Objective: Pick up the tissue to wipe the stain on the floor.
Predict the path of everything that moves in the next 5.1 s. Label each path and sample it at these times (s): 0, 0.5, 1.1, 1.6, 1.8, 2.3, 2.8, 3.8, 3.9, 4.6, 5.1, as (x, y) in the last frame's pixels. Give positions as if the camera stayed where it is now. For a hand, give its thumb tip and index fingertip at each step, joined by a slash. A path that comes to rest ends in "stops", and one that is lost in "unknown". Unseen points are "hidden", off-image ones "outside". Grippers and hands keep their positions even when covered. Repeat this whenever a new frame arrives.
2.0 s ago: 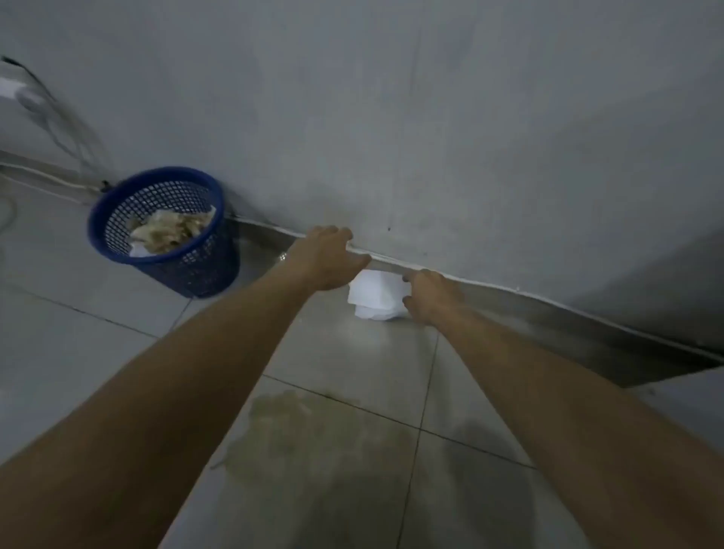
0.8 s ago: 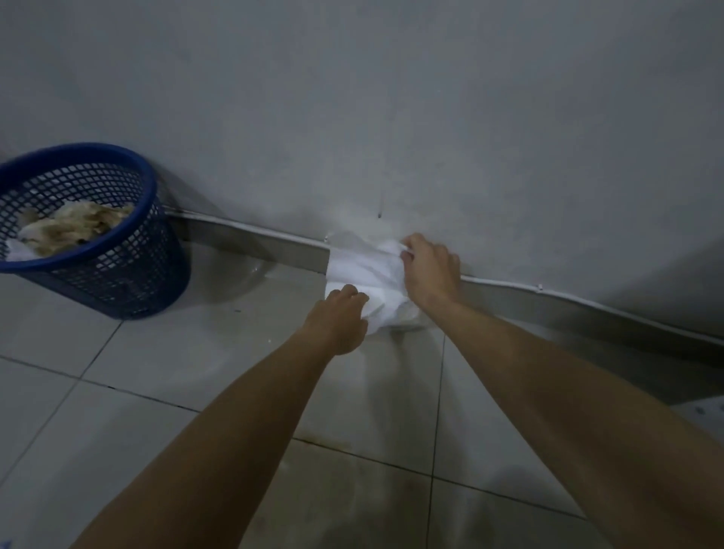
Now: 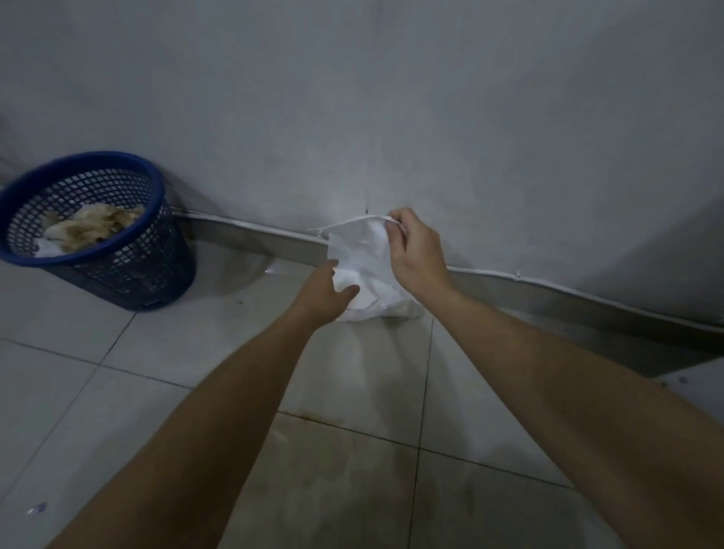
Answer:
white paper tissue: (362, 247) (402, 317) (367, 335) (334, 365) (305, 369) (236, 433) (236, 450) (244, 432) (243, 437) (244, 431) (248, 428)
left hand: (357, 286)/(338, 262) (361, 319)/(360, 307) (339, 324)/(324, 312) (298, 352)/(297, 341) (267, 362)/(268, 369) (199, 428)/(199, 439) (224, 459)/(218, 421) (247, 463)/(237, 422) (236, 453)/(227, 414) (247, 455)/(228, 417) (249, 448)/(227, 409)
right hand: (391, 222)/(387, 231) (384, 250)/(376, 262) (393, 323)/(404, 291) (361, 345)/(362, 327) (330, 350)/(333, 345) (266, 395)/(269, 400) (253, 442)/(247, 399) (262, 448)/(255, 415) (257, 438)/(253, 410) (256, 440)/(263, 395) (264, 429)/(266, 388)

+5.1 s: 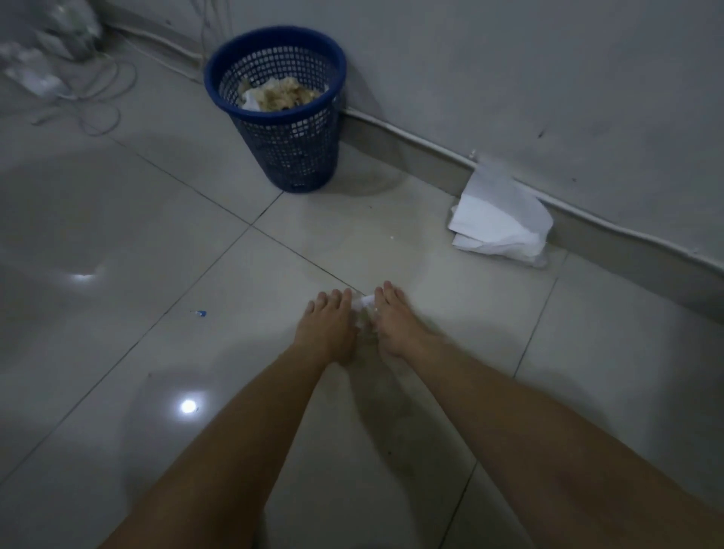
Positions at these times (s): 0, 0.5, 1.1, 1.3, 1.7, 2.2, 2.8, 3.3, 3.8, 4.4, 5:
white paper tissue: (363, 310) (401, 321) stops
white paper tissue: (502, 207) (502, 207) (493, 200) (494, 207) (497, 203) (536, 172) (531, 174) (513, 252) (446, 290) (427, 324) (388, 369)
left hand: (358, 327)/(346, 290) (440, 242)/(429, 226) (466, 238)/(475, 219) (477, 232)/(489, 206) (497, 241)/(501, 222) (502, 238)/(497, 228) (530, 182)/(522, 180) (516, 243)/(496, 239) (439, 280)/(410, 241) (411, 310)/(401, 311) (367, 362)/(358, 361)
right hand: (374, 317)/(381, 285) (486, 257)/(482, 246) (513, 217)/(525, 199) (534, 206)/(539, 201) (556, 185)/(548, 193) (609, 137)/(599, 144) (591, 139)/(575, 147) (571, 197)/(567, 210) (487, 288)/(513, 268) (467, 320)/(465, 320) (419, 349)/(424, 356)

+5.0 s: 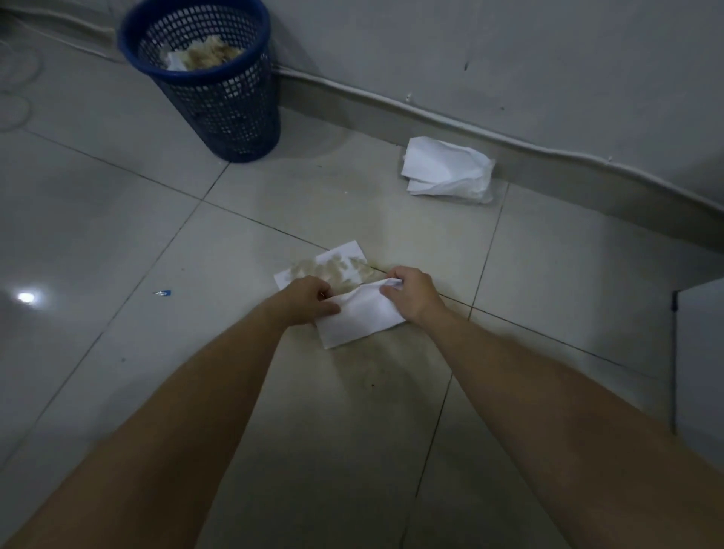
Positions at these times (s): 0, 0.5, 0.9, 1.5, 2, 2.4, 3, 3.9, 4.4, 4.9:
white paper tissue: (326, 267) (326, 267) (326, 267) (313, 263) (310, 261) (308, 260) (315, 264) hidden hidden hidden
white paper tissue: (360, 314) (361, 304) (366, 304) (357, 305) (359, 303) (361, 298) (353, 300) (333, 277) (317, 280) (360, 264)
left hand: (338, 308)/(330, 308) (355, 313)/(354, 281) (361, 325)/(356, 288) (346, 307)/(342, 270) (350, 318)/(349, 277) (351, 310)/(344, 276) (318, 298)/(311, 268) (321, 275)/(327, 263) (303, 261)/(306, 239) (306, 260)/(307, 238)
right hand: (385, 287)/(390, 292) (366, 306)/(376, 271) (362, 315)/(378, 280) (360, 301)/(376, 270) (350, 306)/(375, 274) (352, 304)/(375, 272) (335, 309)/(377, 275) (325, 291)/(343, 252) (312, 289)/(322, 260) (358, 276)/(364, 246)

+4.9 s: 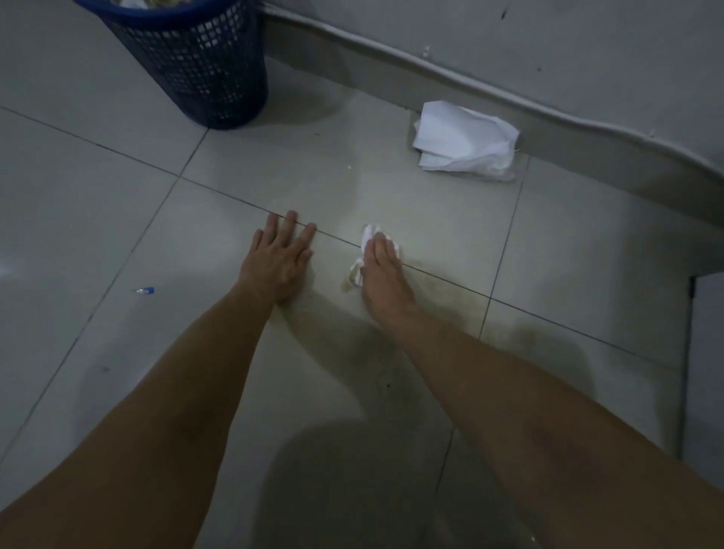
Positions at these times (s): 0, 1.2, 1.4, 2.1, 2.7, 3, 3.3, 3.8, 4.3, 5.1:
white paper tissue: (371, 254) (360, 252) (356, 248) (303, 249) (283, 278) (257, 304) (292, 324) (326, 340) (345, 357) (376, 355)
left hand: (309, 250)/(309, 223) (288, 238)/(297, 217) (286, 248)/(292, 221) (266, 243)/(270, 217) (265, 244)/(269, 215) (266, 244)/(269, 216) (265, 241)/(271, 232) (318, 353)/(322, 334) (331, 375)/(333, 368) (368, 366)/(378, 358)
right hand: (370, 267)/(375, 233) (359, 265)/(362, 239) (346, 264)/(350, 245) (299, 267)/(308, 234) (285, 292)/(297, 262) (255, 314)/(262, 276) (292, 335)/(286, 319) (348, 318)/(340, 288) (373, 309)/(360, 277) (359, 297)/(361, 271)

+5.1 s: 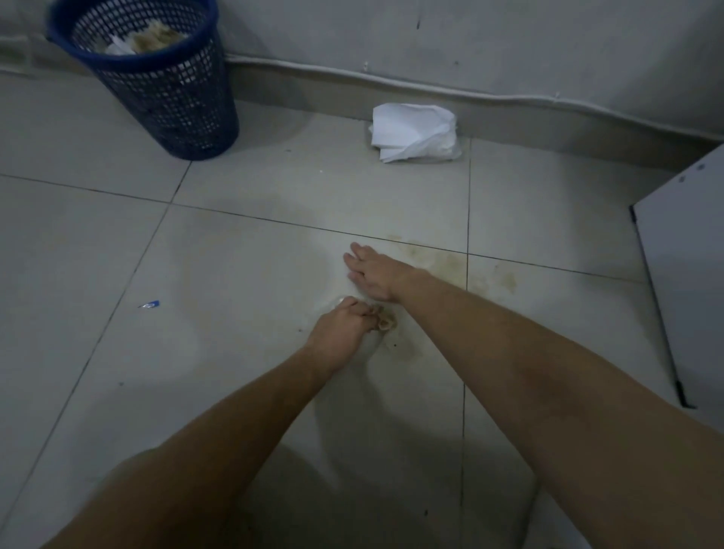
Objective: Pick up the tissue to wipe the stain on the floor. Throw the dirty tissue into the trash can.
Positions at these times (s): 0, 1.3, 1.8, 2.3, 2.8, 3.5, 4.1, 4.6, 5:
white paper tissue: (377, 318) (370, 298) (343, 301) (386, 293) (377, 309) (352, 313) (377, 303) (349, 198) (282, 77)
left hand: (372, 328)/(380, 322) (367, 299)/(365, 307) (305, 284)/(313, 265) (328, 274)/(327, 256) (328, 275)/(327, 256) (327, 274)/(326, 254) (295, 268)/(293, 253) (245, 147)/(235, 133) (165, 67)/(164, 49)
right hand: (351, 271)/(348, 252) (372, 269)/(366, 255) (346, 309)/(349, 294) (397, 306)/(384, 280) (377, 313)/(376, 298) (349, 317)/(350, 312) (375, 303)/(369, 297) (348, 194)/(341, 189) (278, 70)/(272, 70)

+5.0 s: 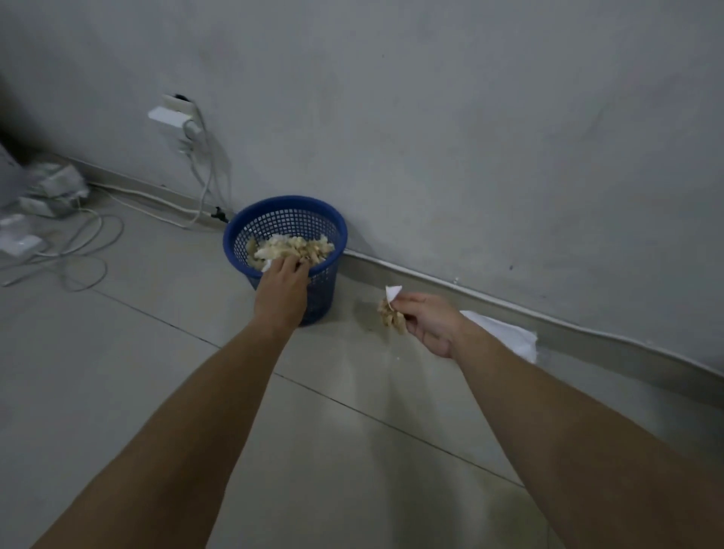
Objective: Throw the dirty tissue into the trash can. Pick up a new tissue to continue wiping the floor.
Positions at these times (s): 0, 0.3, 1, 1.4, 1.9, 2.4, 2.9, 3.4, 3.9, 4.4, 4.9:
white paper tissue: (393, 310) (346, 246) hidden hidden hidden hidden hidden hidden hidden hidden hidden
white paper tissue: hidden hidden hidden hidden (489, 334) (487, 331) (510, 305) (520, 295) (546, 336) (639, 436) (567, 515)
left hand: (299, 285)/(303, 269) (301, 281)/(307, 273) (303, 276)/(307, 269) (347, 294)/(345, 262) (455, 329)/(451, 319) (483, 356)/(481, 346) (490, 364)/(488, 351) (491, 359)/(486, 340) (518, 335)/(478, 293) (588, 405)/(581, 395) (543, 463)/(535, 456)
right hand: (391, 306)/(384, 300) (338, 241)/(339, 237) (330, 223)/(325, 216) (448, 263)/(440, 255) (512, 325)/(507, 314) (514, 320)/(506, 322) (547, 289)/(540, 288) (564, 270)/(553, 270) (548, 296)/(542, 304) (664, 391)/(650, 394) (596, 511)/(584, 494)

